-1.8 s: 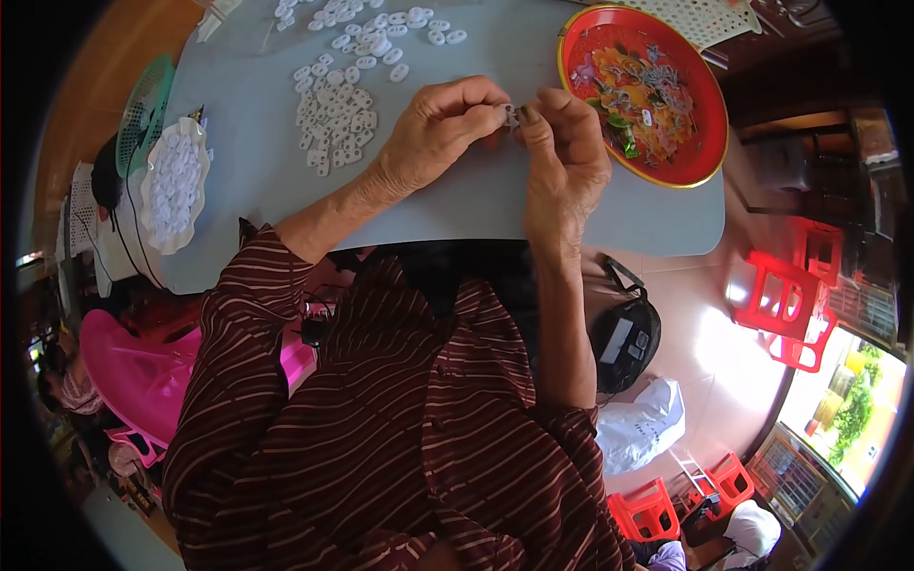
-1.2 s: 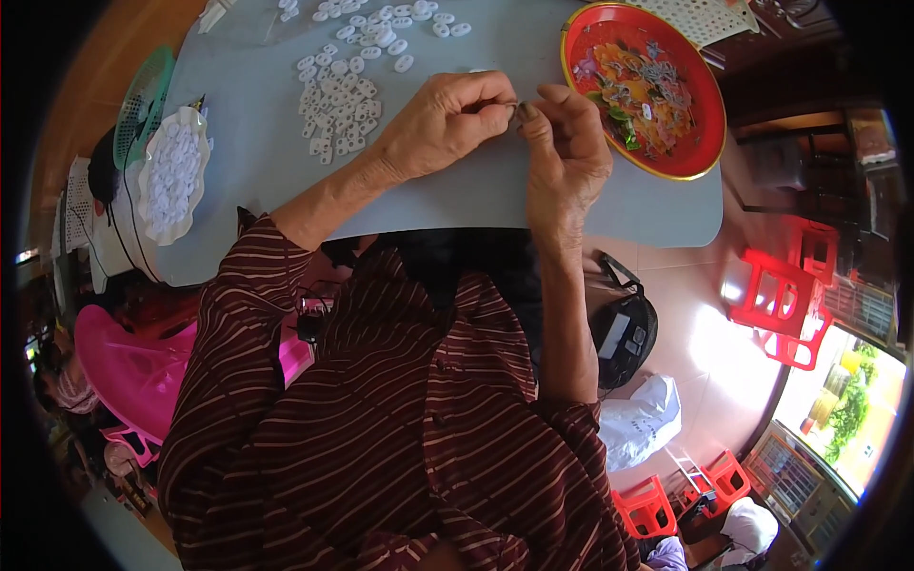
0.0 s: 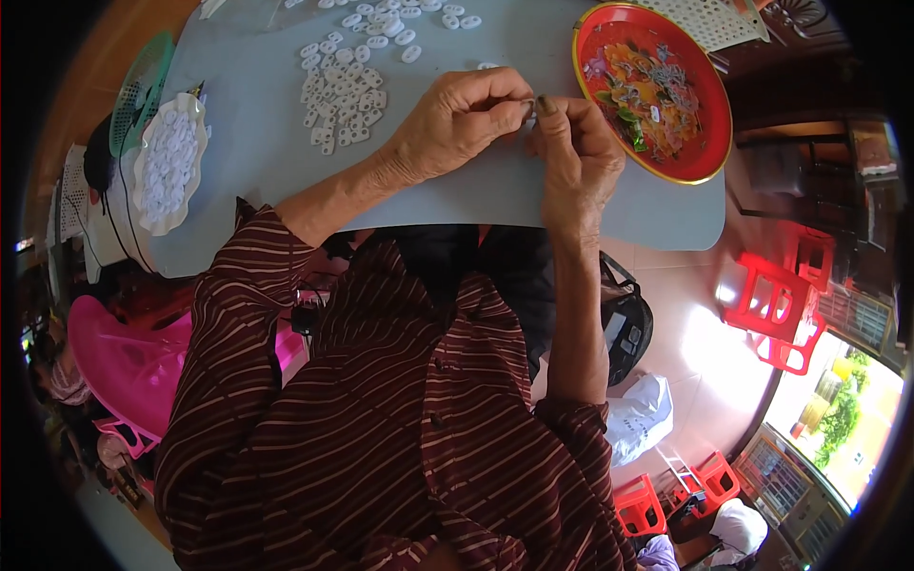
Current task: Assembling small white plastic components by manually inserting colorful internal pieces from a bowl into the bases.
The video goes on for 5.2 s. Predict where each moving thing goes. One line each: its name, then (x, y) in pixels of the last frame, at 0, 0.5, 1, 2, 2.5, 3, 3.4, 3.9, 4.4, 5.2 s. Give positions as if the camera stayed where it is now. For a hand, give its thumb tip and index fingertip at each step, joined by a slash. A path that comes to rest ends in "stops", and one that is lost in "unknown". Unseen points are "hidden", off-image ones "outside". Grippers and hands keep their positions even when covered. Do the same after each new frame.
white plastic base with holes: (530, 111) (541, 117) (524, 116) (510, 112) (511, 109) (524, 115) (505, 113) (522, 107) stops
white oval plastic cover: (488, 66) (488, 66) (488, 66) (488, 66) (488, 66) (488, 66) (484, 74) (524, 81) (529, 90) (537, 93)
left hand: (522, 112)/(523, 116) (526, 90)/(526, 103) (634, 43)/(627, 37) (617, 75)/(617, 74) (641, 94)/(640, 82) (516, 39)/(511, 32) (483, 78)/(484, 67) (520, 71)/(524, 72) (523, 82)/(525, 79) (530, 92)/(518, 98)
right hand: (545, 101)/(539, 115) (552, 110)/(550, 115) (522, 121)/(518, 117) (512, 125)/(512, 120) (510, 122)/(513, 116) (523, 127)/(524, 122) (511, 122)/(505, 114) (527, 111)/(540, 88) (529, 111)/(544, 84) (535, 104)/(548, 84)

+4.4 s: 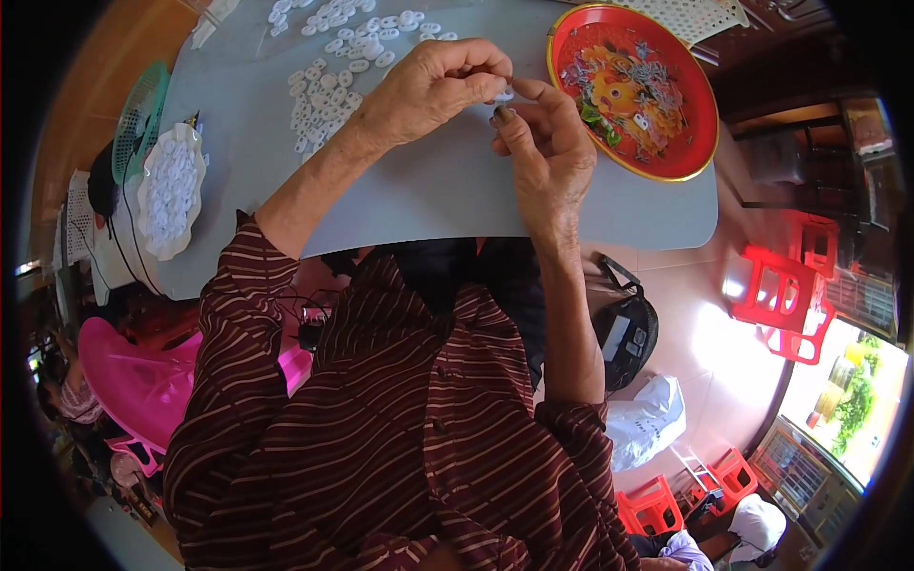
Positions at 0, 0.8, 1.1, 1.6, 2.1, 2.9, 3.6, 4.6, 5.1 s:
white plastic base with holes: (501, 113) (497, 114) (499, 109) (499, 113) (501, 113) (497, 113) (500, 117) (544, 66) hidden
white oval plastic cover: (501, 94) (508, 96) (502, 96) (507, 99) (506, 103) (502, 103) (500, 112) (540, 60) hidden
left hand: (497, 87)/(501, 83) (502, 96)/(494, 103) (495, 87)/(483, 99) (499, 91)/(488, 101) (496, 93)/(486, 102) (494, 93)/(482, 102) (491, 103)/(481, 111) (471, 86)/(469, 128) (482, 80)/(475, 130)
right hand: (504, 115)/(518, 87) (510, 107)/(522, 86) (496, 116)/(514, 86) (507, 115)/(523, 89) (487, 124)/(507, 89) (482, 126)/(503, 95) (487, 132)/(505, 111) (554, 70)/(553, 62) outside

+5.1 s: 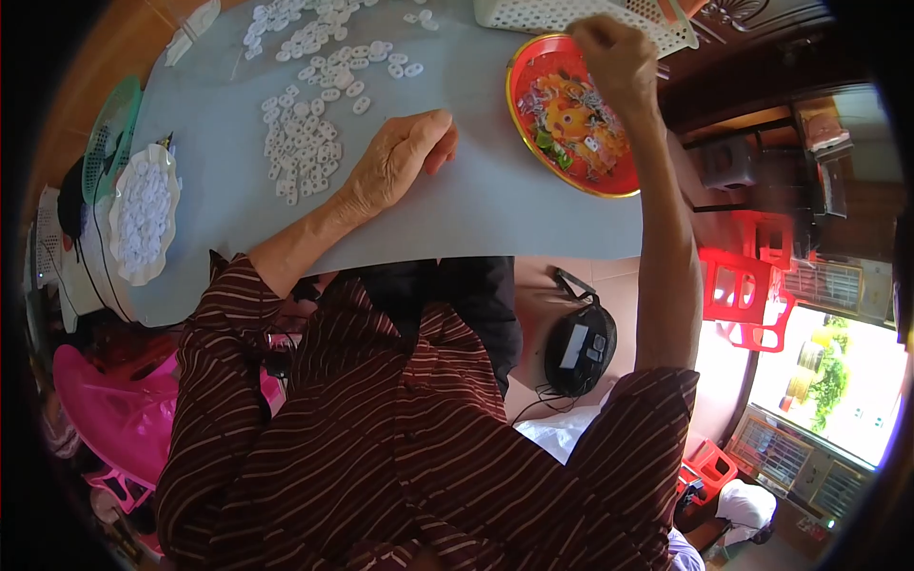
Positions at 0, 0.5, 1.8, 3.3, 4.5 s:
left hand: (443, 112)/(435, 157) (449, 117)/(436, 160) (459, 101)/(469, 89) (470, 110)/(470, 110) (463, 108)/(459, 136)
right hand: (580, 26)/(580, 28) (570, 92)/(572, 90) (488, 97)/(484, 110) (500, 107)/(487, 110) (478, 126)/(484, 119)

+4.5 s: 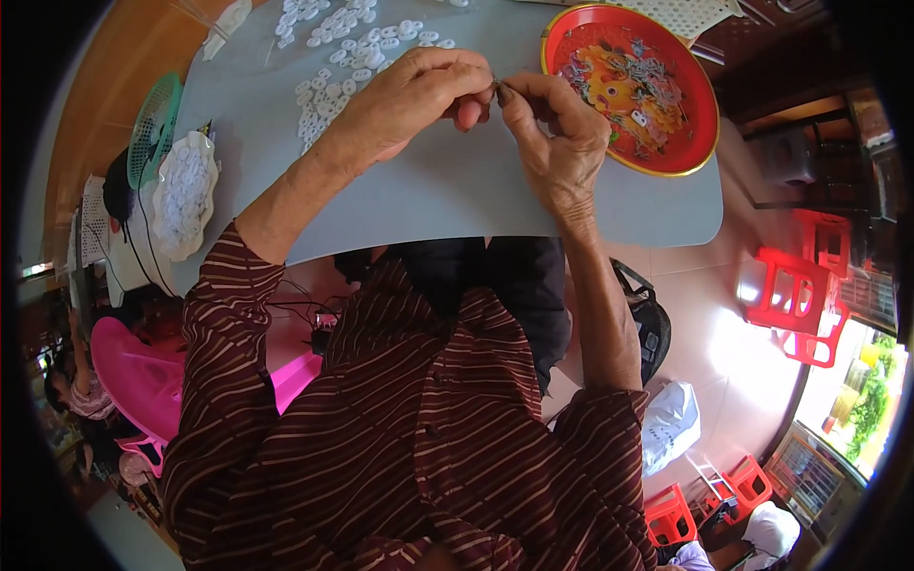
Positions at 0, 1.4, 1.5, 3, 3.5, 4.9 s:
left hand: (488, 78)/(486, 108) (462, 75)/(462, 82) (463, 78)/(461, 84) (456, 138)/(476, 120) stops
right hand: (507, 96)/(513, 89) (553, 63)/(547, 68) (564, 56)/(560, 60) (606, 57)/(602, 54) (606, 61)/(609, 60) (619, 64)/(621, 62)

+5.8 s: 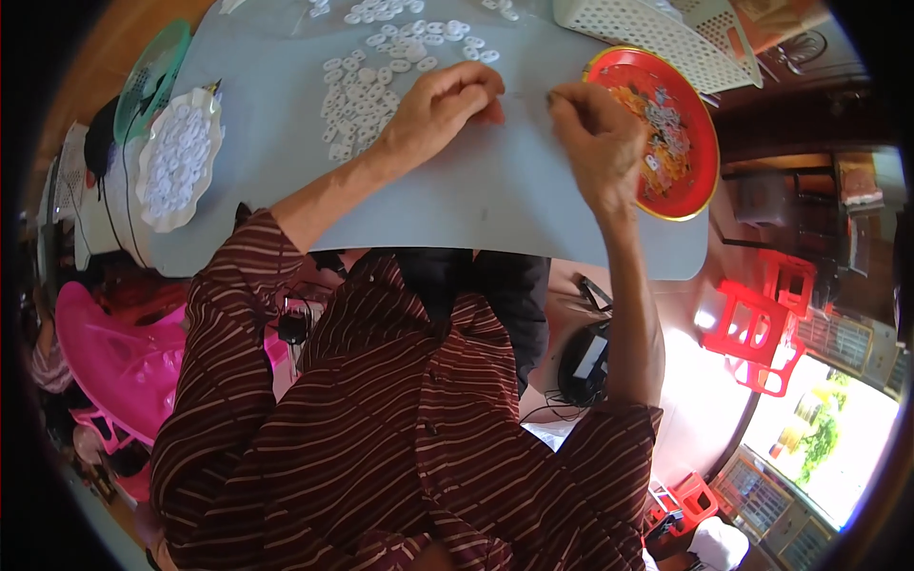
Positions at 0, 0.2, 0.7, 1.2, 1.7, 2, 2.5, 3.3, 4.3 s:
left hand: (492, 93)/(501, 95) (486, 71)/(491, 88) (483, 59)/(490, 79) (494, 88)/(494, 108) (491, 105)/(492, 118) (491, 106)/(494, 119) (493, 109)/(495, 119) (499, 104)/(504, 101) (501, 108)/(500, 107)
right hand: (558, 108)/(557, 103) (535, 158)/(532, 154) (489, 177)/(489, 170) (544, 169)/(546, 160) (625, 105)/(622, 101) (633, 104)/(628, 97) (609, 104)/(617, 109) (528, 108)/(523, 90) (518, 111)/(513, 109)

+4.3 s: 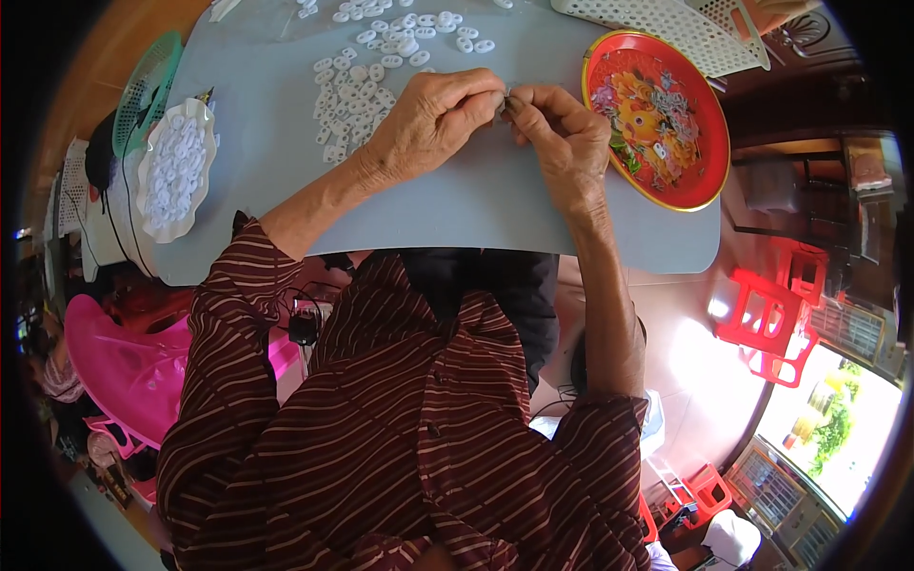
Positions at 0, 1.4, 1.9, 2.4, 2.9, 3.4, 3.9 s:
small metal insert: hidden hidden hidden hidden (557, 84) (508, 93) (504, 100)
left hand: (497, 101)/(497, 100) (502, 163)/(504, 152) (505, 168)/(504, 155) (500, 164)/(510, 151) (508, 124)/(509, 111) (489, 108)/(496, 93) (483, 110)/(494, 99)
right hand: (515, 103)/(510, 101) (676, 93)/(669, 84) (640, 97)/(636, 92) (628, 88)/(644, 96) (567, 87)/(560, 90) (525, 93)/(512, 100) (509, 102)/(504, 103)

